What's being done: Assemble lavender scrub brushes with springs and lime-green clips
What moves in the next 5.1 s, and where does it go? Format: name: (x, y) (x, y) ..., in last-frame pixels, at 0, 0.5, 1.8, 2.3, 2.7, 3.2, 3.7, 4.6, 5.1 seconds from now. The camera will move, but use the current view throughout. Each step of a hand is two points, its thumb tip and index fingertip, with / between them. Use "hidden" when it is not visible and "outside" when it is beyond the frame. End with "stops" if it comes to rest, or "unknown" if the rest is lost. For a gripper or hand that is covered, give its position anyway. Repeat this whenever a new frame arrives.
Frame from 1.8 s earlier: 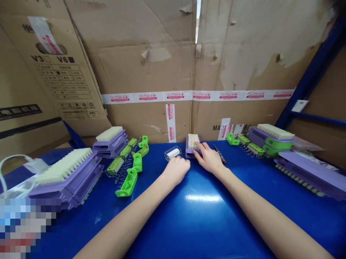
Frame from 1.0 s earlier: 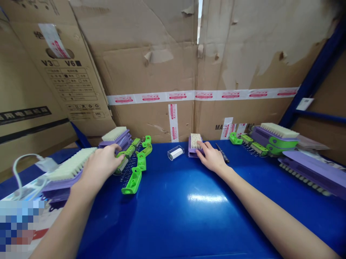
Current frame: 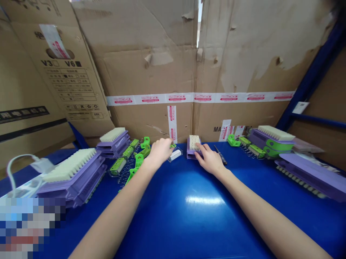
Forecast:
lavender scrub brush: (194, 146) (194, 146) (194, 146) (195, 146) (195, 146) (190, 146) (190, 146) (189, 145) (185, 144)
clear plastic case: (175, 155) (173, 151) (105, 192) stops
lime-green clip plate: (152, 151) (172, 148) (105, 185) stops
metal coil spring: hidden hidden hidden hidden hidden hidden hidden (221, 154) (207, 152)
right hand: (197, 152)/(197, 144) (197, 153)/(197, 144) (216, 141)/(216, 136) (241, 149)/(243, 149) (242, 151)/(244, 148) (245, 148)/(244, 144) (242, 140)/(242, 136) (228, 140)/(229, 132) (228, 141)/(230, 140)

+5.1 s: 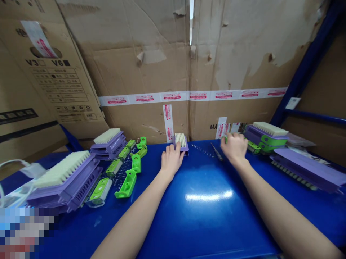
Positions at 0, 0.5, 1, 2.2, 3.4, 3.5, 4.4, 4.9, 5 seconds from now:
metal coil spring: (203, 150) (203, 150) (203, 150) (199, 146) (197, 139) (197, 141) (204, 143) stops
lime-green clip plate: (254, 146) hidden hidden (195, 162) (187, 154) (189, 155) (186, 155) (183, 154) (183, 154)
left hand: (183, 152)/(179, 143) (183, 153)/(179, 143) (183, 153)/(179, 143) (195, 164)/(194, 161) (184, 155)/(189, 152) (185, 156)/(192, 156) (192, 157)/(191, 150) (187, 154)/(189, 148) (186, 153)/(189, 148)
right hand: (224, 138)/(226, 137) (246, 147)/(248, 145) (248, 145)/(250, 143) (205, 151)/(202, 146) (196, 144)/(195, 144) (196, 145)/(195, 145) (193, 146)/(194, 146) (192, 150)/(195, 147) (192, 150)/(194, 148)

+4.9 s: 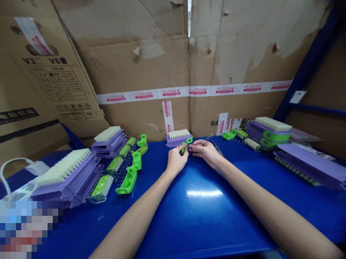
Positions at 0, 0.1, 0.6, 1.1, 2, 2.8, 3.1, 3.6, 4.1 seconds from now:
metal coil spring: (204, 141) (204, 141) (204, 142) (204, 143) (201, 144) (200, 144) (201, 145) (200, 147) (200, 152)
right hand: (192, 146)/(195, 144) (191, 147)/(194, 144) (191, 148)/(194, 145) (190, 149)/(192, 145) (187, 153)/(189, 149) (187, 153)/(188, 150) (186, 154)/(187, 149) (187, 153)/(187, 150) (190, 156)/(186, 151)

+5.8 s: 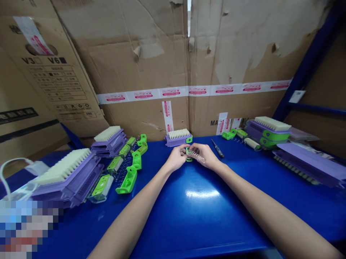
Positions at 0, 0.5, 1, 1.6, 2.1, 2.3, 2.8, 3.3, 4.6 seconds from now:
metal coil spring: (197, 156) (200, 157) (196, 153) (193, 140) (197, 146) (196, 149) (198, 143) (198, 145) (198, 152)

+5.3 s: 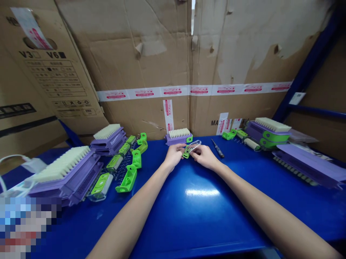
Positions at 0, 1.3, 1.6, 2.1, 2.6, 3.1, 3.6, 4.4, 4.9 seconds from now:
lavender scrub brush: (179, 137) (179, 137) (182, 136) (182, 136) (182, 137) (183, 138) (195, 141) (187, 140) (193, 140)
metal coil spring: (194, 145) (184, 143) (182, 143) hidden hidden hidden hidden (156, 131) (162, 132)
lime-green clip plate: (186, 153) (193, 147) (191, 146) (175, 145) (171, 147) (172, 147) (176, 156) (171, 150) (173, 152)
left hand: (186, 151)/(188, 146) (174, 149)/(169, 138) (179, 143)/(175, 138) (178, 141)/(177, 142) (175, 146)/(175, 147) (177, 149)/(178, 148) (184, 145)/(182, 145) (174, 137)/(171, 138) (180, 138)/(176, 139)
right hand: (190, 153)/(187, 151) (193, 146)/(192, 142) (193, 147)/(191, 143) (191, 149)/(187, 142) (196, 147)/(193, 140) (199, 145)/(195, 139) (203, 138)/(205, 133) (196, 142)/(196, 136) (202, 136)/(200, 134)

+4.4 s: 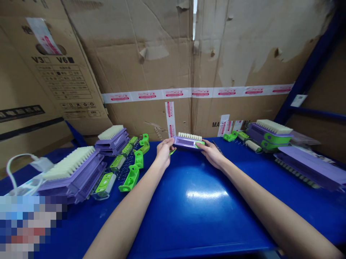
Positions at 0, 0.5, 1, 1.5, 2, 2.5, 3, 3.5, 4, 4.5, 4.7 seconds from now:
lavender scrub brush: (189, 141) (194, 141) (204, 137) (208, 143) (199, 149) (202, 148) (202, 147) stops
metal coil spring: (158, 132) (164, 133) (175, 132) (186, 147) (185, 150) (180, 154) (187, 147) hidden hidden hidden hidden
lime-green clip plate: (172, 151) (175, 153) (174, 143) (178, 151) (181, 152) (183, 151) (184, 149) (186, 143) (184, 148) (187, 147) (188, 147)
left hand: (175, 139)/(173, 140) (182, 139)/(178, 140) (181, 138)/(180, 141) (179, 151)/(179, 152) (184, 156)/(184, 153) (184, 164)/(175, 149) (185, 158)/(183, 145) (185, 149)/(184, 141) (186, 152)/(188, 146) (187, 150)/(191, 145) (187, 150)/(192, 146)
right hand: (197, 143)/(197, 138) (203, 137)/(201, 136) (216, 131)/(215, 133) (219, 131)/(215, 130) (208, 136)/(205, 134) (211, 136)/(208, 135) (213, 136)/(209, 134) (212, 135)/(208, 136) (210, 138)/(208, 141) stops

